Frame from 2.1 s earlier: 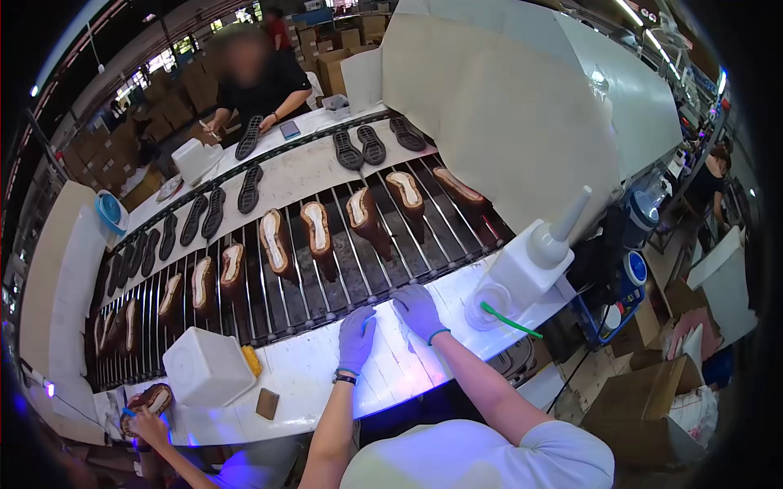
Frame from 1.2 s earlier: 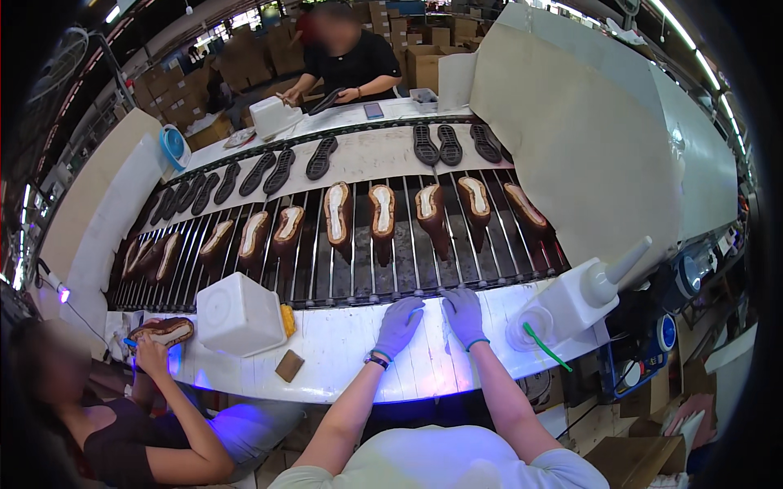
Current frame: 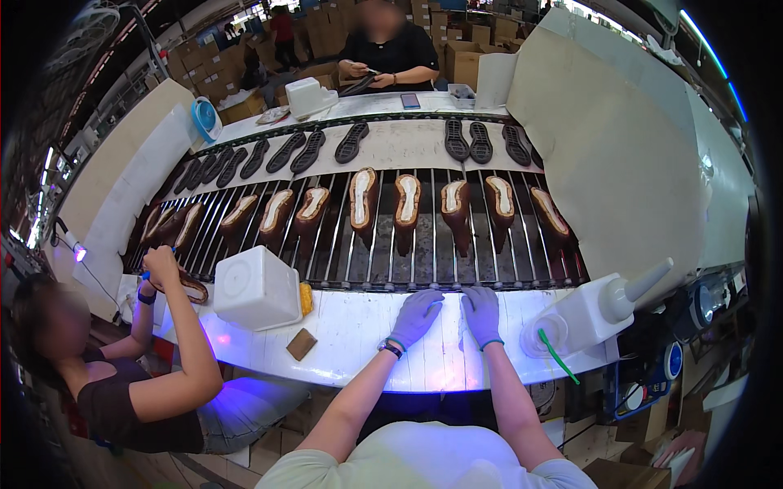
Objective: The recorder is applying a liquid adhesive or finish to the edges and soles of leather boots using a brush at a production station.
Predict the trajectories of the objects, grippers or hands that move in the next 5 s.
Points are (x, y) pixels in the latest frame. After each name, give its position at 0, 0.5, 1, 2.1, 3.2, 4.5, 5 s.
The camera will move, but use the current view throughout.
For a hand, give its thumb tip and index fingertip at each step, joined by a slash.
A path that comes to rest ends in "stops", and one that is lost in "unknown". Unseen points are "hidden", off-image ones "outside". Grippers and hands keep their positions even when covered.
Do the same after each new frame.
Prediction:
brown leather boot: (500, 205) (500, 205) (500, 205) (500, 205) (500, 209) (454, 365) (468, 367)
green brush: (558, 356) (558, 356) (558, 356) (558, 356) hidden (563, 335) (494, 388)
right hand: (465, 300)/(466, 290) (468, 299)/(469, 290) (470, 297)/(471, 290) (472, 285)/(473, 283) (497, 212)/(516, 209) (570, 343)/(563, 337) (508, 395)/(503, 379)

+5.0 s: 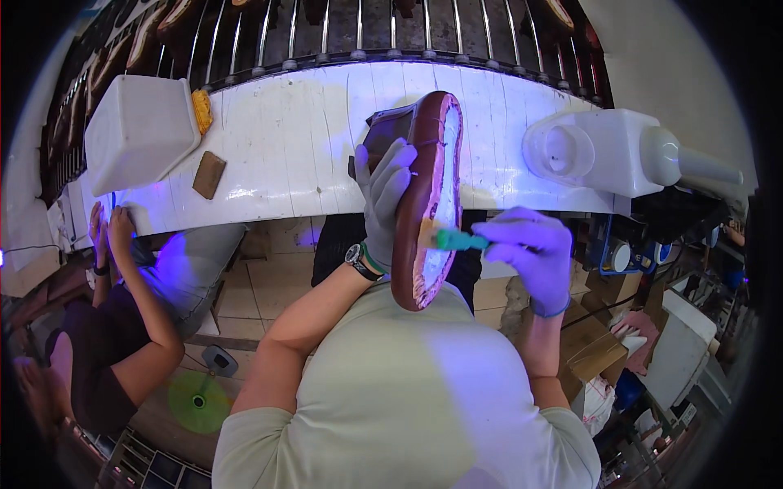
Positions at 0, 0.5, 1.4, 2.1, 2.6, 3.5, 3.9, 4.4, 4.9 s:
brown leather boot: (420, 196) (424, 193) (421, 195) (415, 196) (410, 197) (413, 159) (412, 172) (429, 174) (425, 139)
green brush: (465, 241) (469, 154) (472, 136) (451, 238) (458, 183) (444, 166) (480, 146) (492, 150) (456, 122)
left hand: (444, 205)/(411, 168) (441, 200)/(417, 179) (443, 203)/(414, 176) (439, 210)/(408, 166) (433, 197)/(407, 146) (410, 229)/(457, 154) (406, 239)/(452, 159) (416, 237)/(460, 156) (402, 192)/(431, 123)
right hand: (487, 249)/(481, 220) (485, 179)/(486, 163) (491, 162)/(487, 154) (472, 253)/(466, 225) (482, 217)/(477, 195) (507, 179)/(496, 145) (514, 187)/(520, 152) (534, 195)/(538, 148) (496, 134)/(492, 115)

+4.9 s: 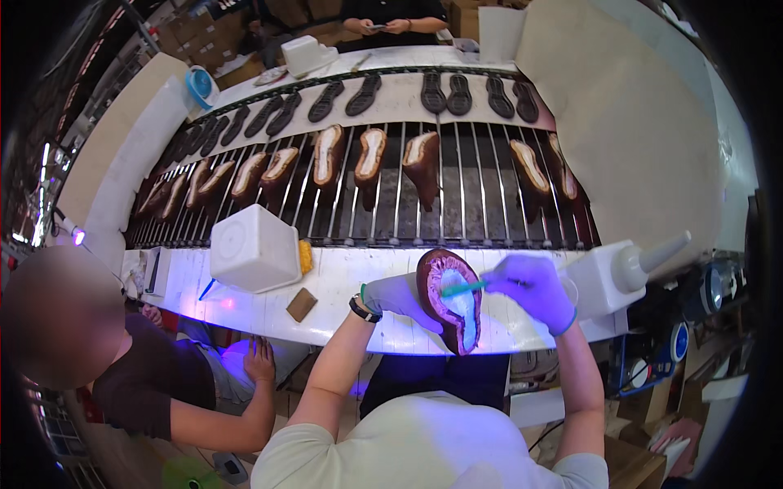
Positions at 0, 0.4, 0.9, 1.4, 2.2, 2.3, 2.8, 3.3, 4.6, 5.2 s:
brown leather boot: (449, 297) (424, 275) (410, 311) (442, 313) (446, 318) (447, 319) (453, 318) (431, 316) (430, 319) (431, 364)
green brush: (467, 287) (563, 288) (556, 311) (554, 290) (481, 308) (479, 296) (467, 240) (461, 286) (466, 354) (451, 350)
left hand: (438, 332)/(458, 290) (417, 300)/(421, 278) (384, 281)/(426, 292) (414, 283)/(441, 285) (433, 291)/(444, 276) (437, 297)/(446, 280) (451, 320)/(437, 281) (423, 301)/(430, 280) (425, 279)/(441, 282) (448, 328)/(472, 326)
right hand: (490, 292)/(487, 281) (567, 311)/(571, 299) (560, 328)/(566, 319) (554, 309)/(547, 296) (505, 321)/(500, 302) (504, 312)/(500, 293) (496, 260)/(492, 243) (493, 289)/(485, 276) (497, 347)/(486, 338) (480, 339)/(466, 328)

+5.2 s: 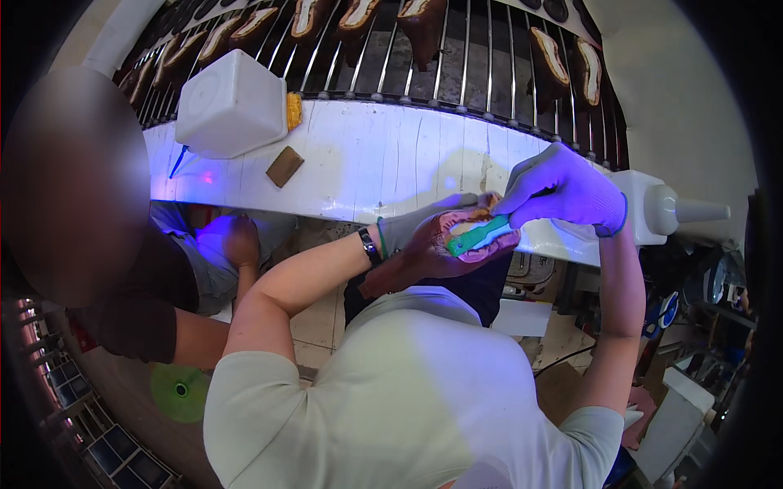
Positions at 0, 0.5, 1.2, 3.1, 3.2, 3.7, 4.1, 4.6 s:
brown leather boot: (443, 248) (440, 257) (456, 232) (406, 127) (409, 122) (498, 95) (513, 165) (519, 137)
green brush: (482, 233) (491, 239) (500, 192) (589, 239) stops
left hand: (472, 206)/(497, 210) (507, 278)/(516, 258) (478, 198)/(496, 183) (386, 113)/(415, 107) (372, 113)/(409, 97) (429, 192)/(469, 198) (376, 211)/(410, 206) (395, 238)/(439, 286)
right hand: (514, 228)/(500, 209) (523, 228)/(506, 209) (531, 203)/(521, 181) (501, 183)/(509, 147) (449, 201)/(491, 140) (534, 138)/(516, 74) (549, 169)/(517, 138) (555, 146)/(529, 116)

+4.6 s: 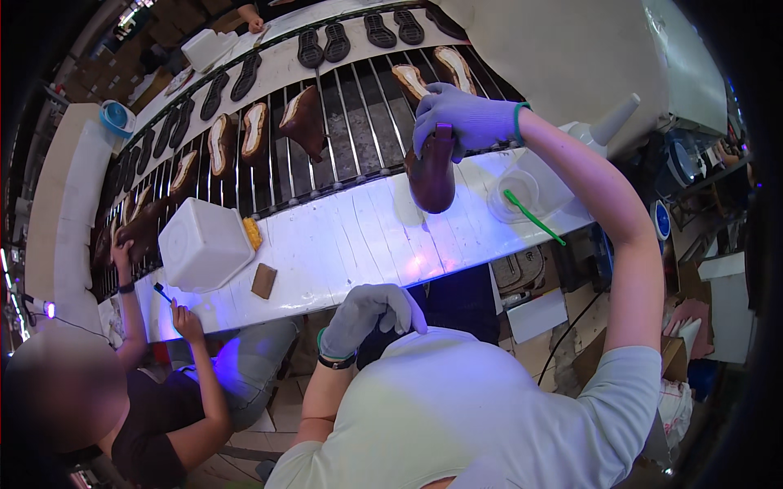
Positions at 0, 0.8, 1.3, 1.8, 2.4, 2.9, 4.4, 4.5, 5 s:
brown leather boot: (431, 171) (423, 167) (404, 158) (358, 84) (339, 100) (326, 111) stops
brown leather boot: (455, 71) (455, 71) (455, 71) (455, 71) (455, 71) (455, 71) (411, 53) (391, 70) (361, 168)
left hand: (342, 300)/(405, 322) (367, 278)/(404, 285) (362, 264)/(388, 270) (340, 264)/(348, 260) (356, 276)/(356, 272) (353, 277)/(355, 272) (365, 262)/(359, 258) (371, 253)/(348, 233) (385, 227)/(341, 179)
right hand: (458, 161)/(423, 152) (443, 154)/(419, 156) (440, 149)/(410, 133) (369, 66)/(388, 64) (353, 128)/(367, 120) (358, 145)/(370, 135) (440, 56)/(433, 23) (431, 70)/(410, 31) (371, 205)/(326, 198)

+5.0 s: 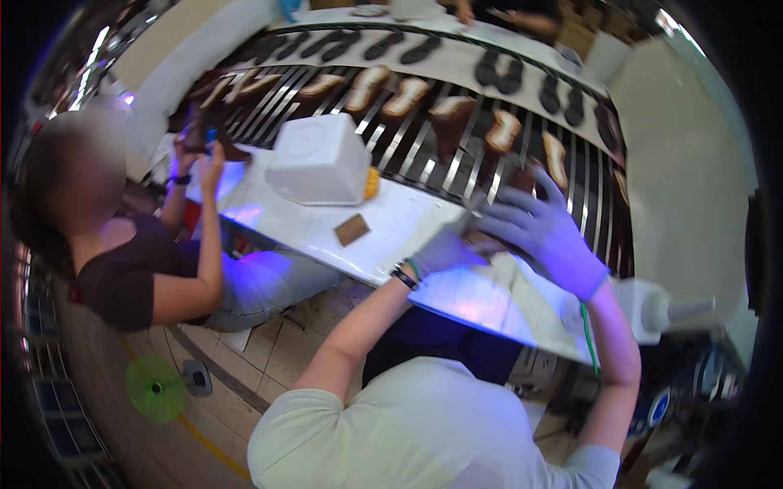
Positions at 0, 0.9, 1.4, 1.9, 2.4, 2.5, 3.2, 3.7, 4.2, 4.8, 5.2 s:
brown leather boot: (511, 208) (478, 243) (479, 240) (487, 231) (534, 285) (537, 286) (425, 234) (434, 267) (425, 261) (428, 264) (437, 264)
brown leather boot: (553, 163) (553, 163) (553, 163) (553, 163) (553, 163) (553, 163) (553, 163) (539, 146) (543, 148) (574, 176) (593, 188)
left hand: (488, 263)/(479, 200) (475, 270)/(460, 223) (475, 268)/(460, 222) (482, 269)/(465, 218) (500, 298)/(517, 254) (499, 297)/(513, 254) (419, 258)/(421, 231) (440, 260)/(433, 248) (432, 255)/(426, 240) (432, 257)/(426, 246) (441, 254)/(438, 245)
right hand: (508, 244)/(486, 214) (477, 304)/(507, 247) (488, 290)/(510, 243) (490, 286)/(518, 239) (545, 297)/(552, 277) (556, 301)/(555, 286) (503, 280)/(486, 295) (523, 164)/(546, 154) (528, 169)/(551, 158) (573, 183)/(575, 179) (595, 206)/(581, 184)

